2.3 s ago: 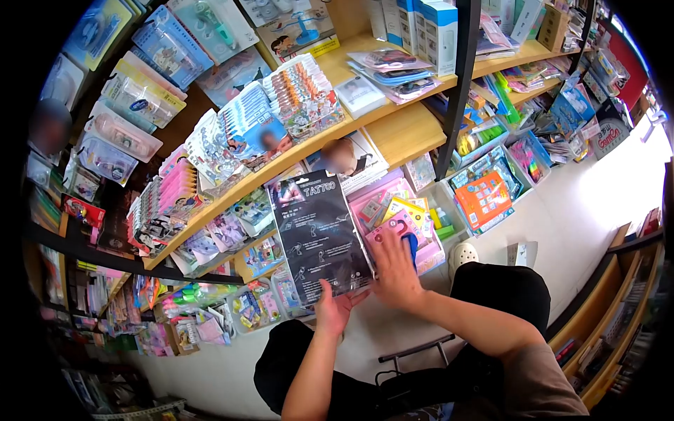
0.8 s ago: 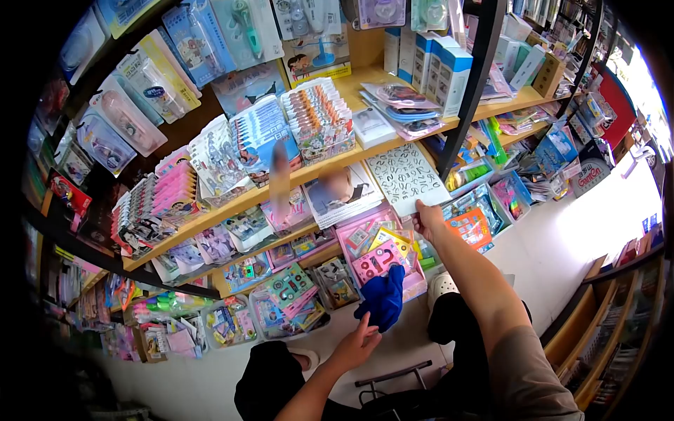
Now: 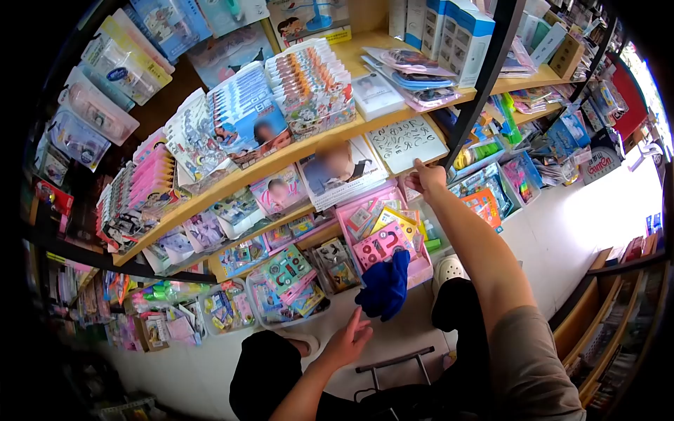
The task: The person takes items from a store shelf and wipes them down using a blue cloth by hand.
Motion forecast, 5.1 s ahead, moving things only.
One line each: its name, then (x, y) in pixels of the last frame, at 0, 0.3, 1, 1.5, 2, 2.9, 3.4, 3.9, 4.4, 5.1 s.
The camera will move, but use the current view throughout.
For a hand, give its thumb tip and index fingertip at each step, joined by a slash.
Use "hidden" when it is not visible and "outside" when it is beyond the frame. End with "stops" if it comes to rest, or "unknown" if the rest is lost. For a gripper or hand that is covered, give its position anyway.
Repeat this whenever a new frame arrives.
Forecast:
blue cloth: (384, 286) (381, 293) (386, 332) (365, 326) (375, 315) (398, 313) (388, 318) (391, 324) (359, 289) (354, 292)
left hand: (370, 333)/(359, 307) (365, 324)/(357, 306) (380, 335)/(377, 320) (351, 325)/(345, 319) (346, 318)/(338, 305) (372, 326)/(375, 299) (364, 322)/(363, 307) (368, 325)/(368, 319) (331, 300)/(336, 304) (283, 294)/(290, 297)
right hand: (416, 161)/(414, 168) (389, 259)/(408, 238) (375, 300)/(371, 295) (376, 321)/(368, 317) (385, 300)/(378, 294) (391, 297)/(377, 307) (379, 292)/(368, 306) (380, 308)/(375, 319) (428, 239)/(386, 257) (412, 252)/(409, 250)

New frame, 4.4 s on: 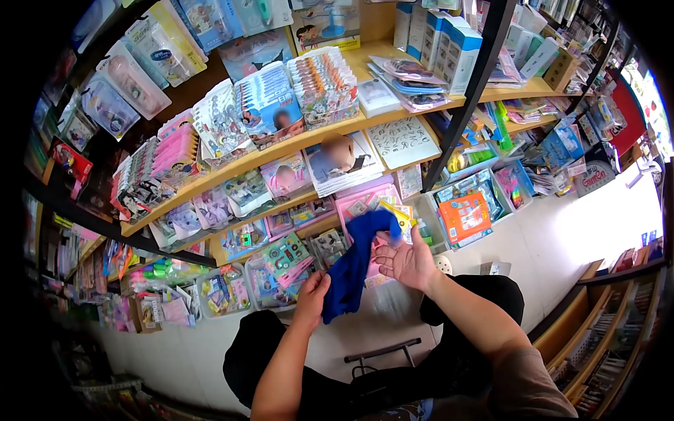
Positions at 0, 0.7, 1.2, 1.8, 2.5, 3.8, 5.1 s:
blue cloth: (353, 263) (348, 264) (330, 286) (385, 273) (402, 294) (362, 252) (362, 250)
pink magnet set pack: (379, 246) (379, 246) (379, 246) (379, 246) (386, 238) (333, 254) (342, 265)
left hand: (326, 275)/(331, 280) (283, 266)/(289, 271) (267, 263)/(265, 261) (397, 343)/(394, 341) (370, 249)/(354, 249) (310, 248)/(333, 234) (326, 259)/(331, 244)
right hand: (416, 224)/(378, 238) (402, 237)/(400, 236) (384, 299)/(381, 283) (400, 248)/(383, 255) (409, 266)/(388, 282) (332, 248)/(343, 237) (334, 251)/(344, 235)

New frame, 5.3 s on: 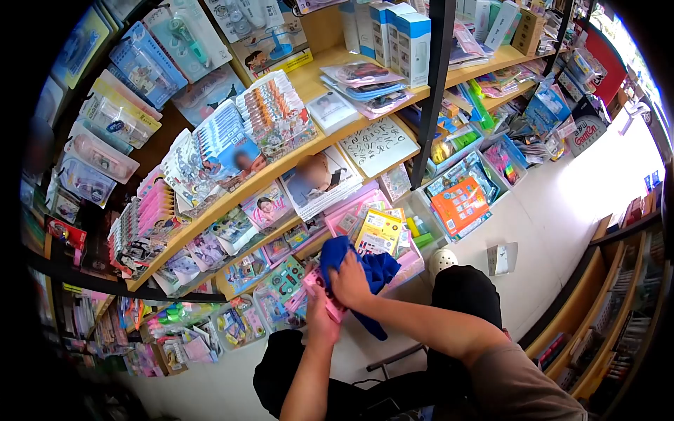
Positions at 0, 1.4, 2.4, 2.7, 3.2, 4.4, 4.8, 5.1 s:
blue cloth: (358, 269) (344, 268) (346, 265) (341, 271) (362, 272) (344, 281) (335, 282) (359, 278)
pink magnet set pack: (322, 292) (296, 283) (311, 299) (316, 294) (325, 286) (334, 321) (328, 324) (326, 312)
left hand: (315, 284)/(315, 266) (268, 291)/(277, 267) (297, 291)/(309, 275) (291, 291)/(312, 276) (295, 291)/(299, 270) (308, 287)/(324, 272) (303, 290)/(319, 276) (295, 293)/(320, 272)
right hand: (326, 272)/(338, 259) (332, 295)/(336, 283) (319, 286)/(322, 265) (313, 296)/(313, 280) (360, 243)/(359, 247) (330, 282)/(327, 257) (326, 294)/(323, 268) (356, 261)/(361, 255)

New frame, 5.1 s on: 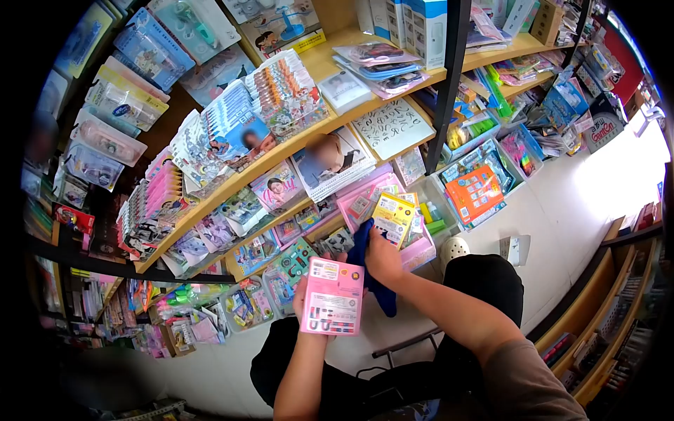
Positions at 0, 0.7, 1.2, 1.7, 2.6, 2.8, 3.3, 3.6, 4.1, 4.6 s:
blue cloth: (369, 263) (366, 264) (368, 260) (399, 242) (409, 283) (402, 292) (392, 289) (386, 275) (368, 224) (376, 234)
pink magnet set pack: (333, 297) (318, 280) (322, 278) (399, 175) (398, 128) stops
yellow magnet set pack: (392, 219) (392, 219) (392, 219) (392, 219) (392, 219) (392, 219) (386, 218) (388, 216) (397, 227) (358, 261)
left hand: (302, 276)/(329, 255) (281, 262)/(303, 238) (281, 263)/(306, 246) (286, 259)/(310, 245) (360, 282)/(361, 264) (386, 302)/(383, 288) (381, 304)/(380, 300) (363, 275)/(364, 271) (367, 245)/(363, 240) (335, 274)/(338, 268)
right hand: (366, 245)/(372, 239) (352, 311)/(352, 276) (348, 309)/(346, 285) (419, 197)/(403, 199) (381, 251)/(373, 260) (374, 271)/(373, 267) (382, 232)/(413, 222) (392, 224)/(394, 221) (408, 242)/(409, 236) (373, 229)/(367, 226)

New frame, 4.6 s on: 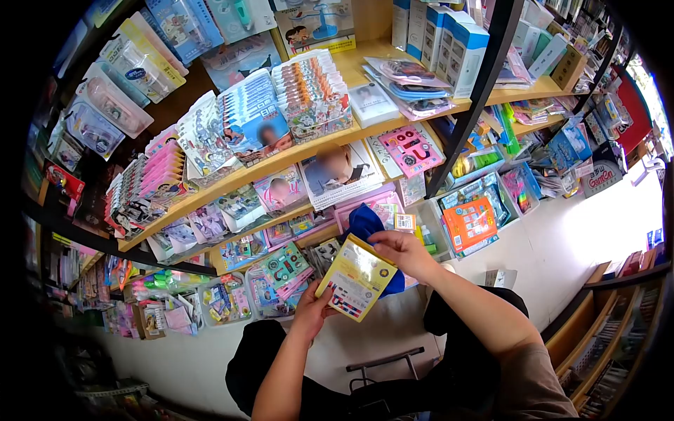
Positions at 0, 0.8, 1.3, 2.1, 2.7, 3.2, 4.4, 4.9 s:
yellow magnet set pack: (356, 278) (312, 300) (275, 312) (371, 354) (399, 360) (427, 364) (249, 306) (285, 255)
left hand: (328, 286)/(332, 281) (288, 286)/(320, 285) (255, 281)/(292, 263) (308, 285)/(341, 273) (446, 268)/(454, 270) (311, 295)/(358, 289) (243, 271)/(286, 252) (281, 268)/(287, 263)
right hand: (376, 247)/(370, 243) (341, 309)/(337, 294) (335, 323)/(323, 300) (335, 347)/(337, 325) (372, 368)/(375, 348) (366, 366)/(381, 345) (326, 324)/(310, 316) (347, 234)/(344, 240)

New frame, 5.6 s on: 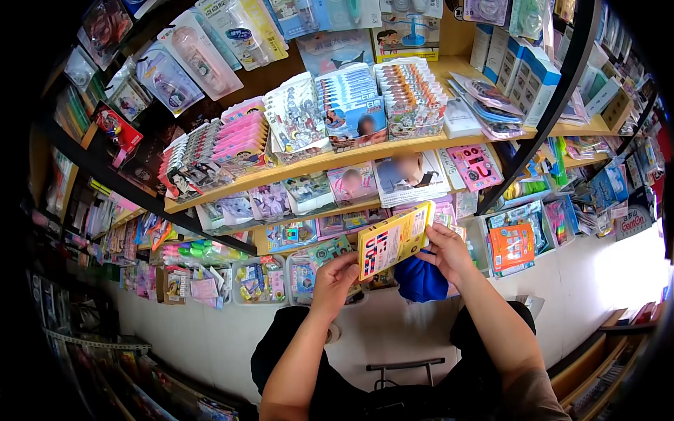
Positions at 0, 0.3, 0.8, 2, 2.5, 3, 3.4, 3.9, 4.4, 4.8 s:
yellow magnet set pack: (395, 241) (395, 242) (382, 242) (365, 266) (364, 263) (376, 253) (377, 255) (384, 259) (390, 261) (393, 260)
left hand: (358, 266)/(362, 253) (359, 263)/(363, 251) (327, 245)/(364, 247) (322, 247)/(356, 247) (313, 246)/(341, 234) (316, 246)/(329, 227) (321, 250)/(334, 234) (329, 251)/(349, 240) (338, 251)/(354, 237) (343, 249)/(355, 236)
right hand: (429, 227)/(421, 227) (429, 229)/(423, 231) (417, 245)/(417, 240) (392, 279)/(392, 272) (401, 279)/(401, 266) (426, 255)/(427, 243) (425, 251)/(422, 243) (425, 260)/(418, 253) (428, 257)/(420, 253) (432, 257)/(428, 253)

